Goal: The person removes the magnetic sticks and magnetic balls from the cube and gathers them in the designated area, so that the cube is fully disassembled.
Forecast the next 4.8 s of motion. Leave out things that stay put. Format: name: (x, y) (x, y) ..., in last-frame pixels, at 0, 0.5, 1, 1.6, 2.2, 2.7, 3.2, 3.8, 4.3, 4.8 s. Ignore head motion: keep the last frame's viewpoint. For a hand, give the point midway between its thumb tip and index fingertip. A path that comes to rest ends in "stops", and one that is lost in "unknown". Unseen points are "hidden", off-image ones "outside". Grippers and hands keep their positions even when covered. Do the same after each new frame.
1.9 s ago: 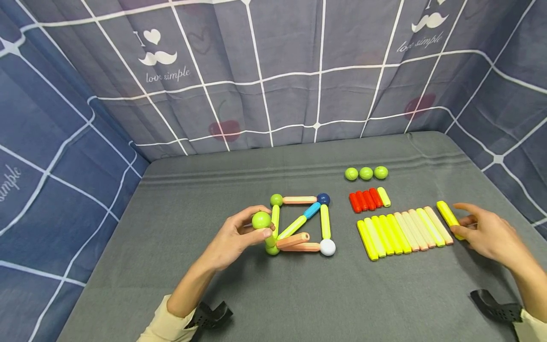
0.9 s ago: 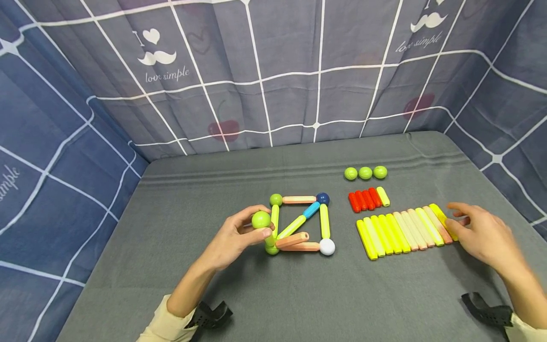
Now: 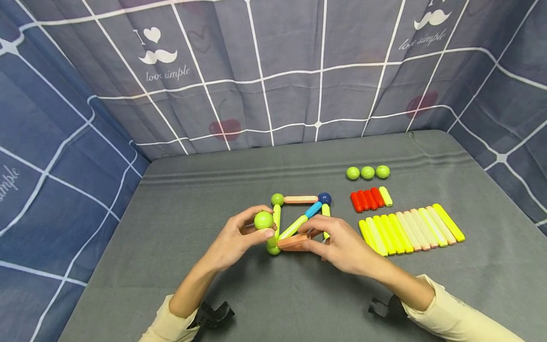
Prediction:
green magnetic ball: (263, 220) (267, 224) (268, 225) (275, 227) (272, 227) stops
left hand: (272, 226) (276, 229) (276, 229) (284, 232) (281, 233) stops
right hand: (299, 243) (307, 245) (308, 245) (308, 243) (303, 233) (308, 250) (308, 254) (302, 246) (291, 228) (292, 221)

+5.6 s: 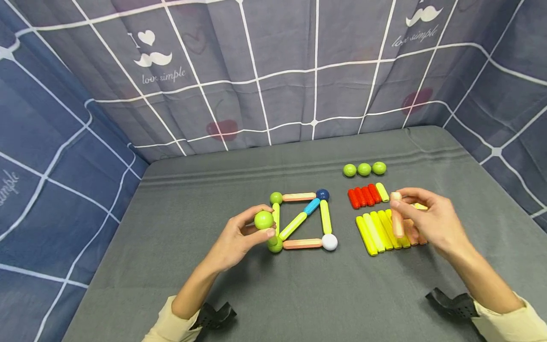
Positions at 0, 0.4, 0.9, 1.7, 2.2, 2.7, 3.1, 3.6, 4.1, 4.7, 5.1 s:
long peach magnetic stick: (397, 216) (448, 206) (453, 210) stops
green magnetic ball: (263, 220) (264, 219) (263, 219) (264, 220) (265, 218) (266, 218) (268, 219) (271, 216) (314, 194) (397, 160) (397, 160)
right hand: (392, 201) (441, 192) (454, 198) (434, 196) (347, 201) (268, 213) (262, 223) (265, 219) (310, 195) (395, 158) (398, 157)

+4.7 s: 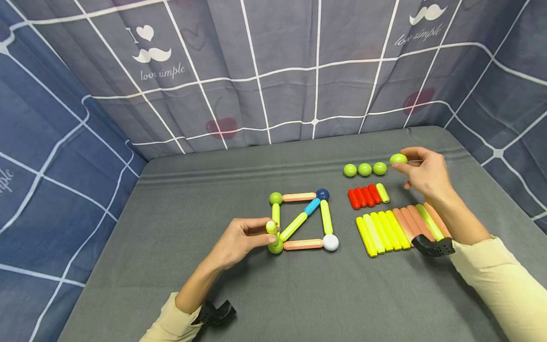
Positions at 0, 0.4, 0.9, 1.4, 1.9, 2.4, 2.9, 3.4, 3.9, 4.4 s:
long lime-green magnetic stick: (273, 232) (273, 233) (273, 232) (273, 232) (273, 232) (273, 232) (273, 231) (286, 231) (300, 237) (299, 238)
right hand: (397, 158) (399, 158) (396, 163) (394, 162) (362, 172) (298, 219) (265, 228) (289, 227) (307, 238) (307, 239)

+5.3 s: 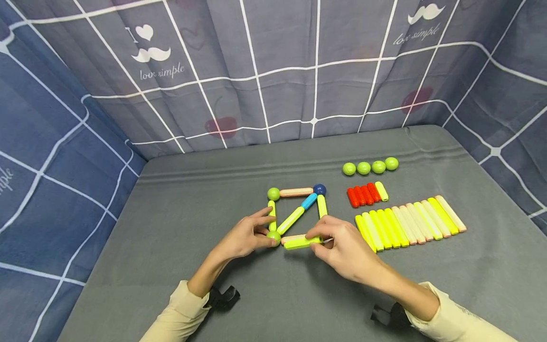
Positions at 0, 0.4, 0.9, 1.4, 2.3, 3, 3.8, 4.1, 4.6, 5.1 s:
long lime-green magnetic stick: (303, 243) (314, 231) (371, 223) (442, 214) (462, 210) (459, 212) stops
right hand: (307, 247) (322, 236) (376, 208) (436, 194) (458, 192) (453, 197) (333, 236) (323, 242) stops

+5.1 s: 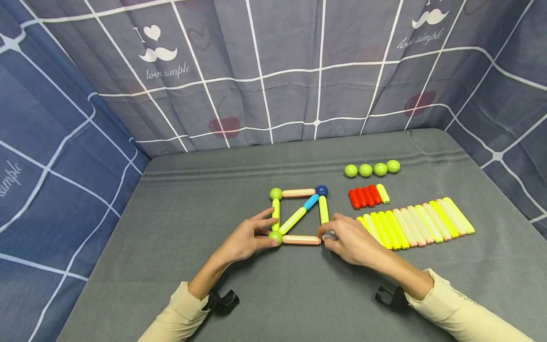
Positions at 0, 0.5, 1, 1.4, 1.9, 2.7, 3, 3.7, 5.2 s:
white magnetic ball: (329, 237) (329, 240) (373, 184) (416, 156) (406, 163) stops
long peach magnetic stick: (302, 239) (302, 239) (302, 239) (302, 239) (302, 239) (302, 239) (302, 239) (302, 240) (297, 250)
right hand: (322, 242) (323, 243) (371, 184) (416, 154) (408, 160) (406, 155) (388, 164) (314, 243) (298, 256)

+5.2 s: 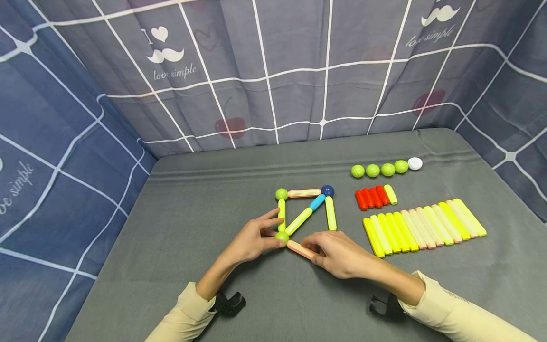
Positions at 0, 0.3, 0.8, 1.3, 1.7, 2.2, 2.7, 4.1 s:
long peach magnetic stick: (303, 251) (305, 261) (336, 251) (385, 247) (430, 223) (485, 205) (479, 216) (479, 215)
right hand: (305, 257) (308, 266) (334, 255) (379, 243) (427, 215) (491, 192) (494, 208) (372, 208)

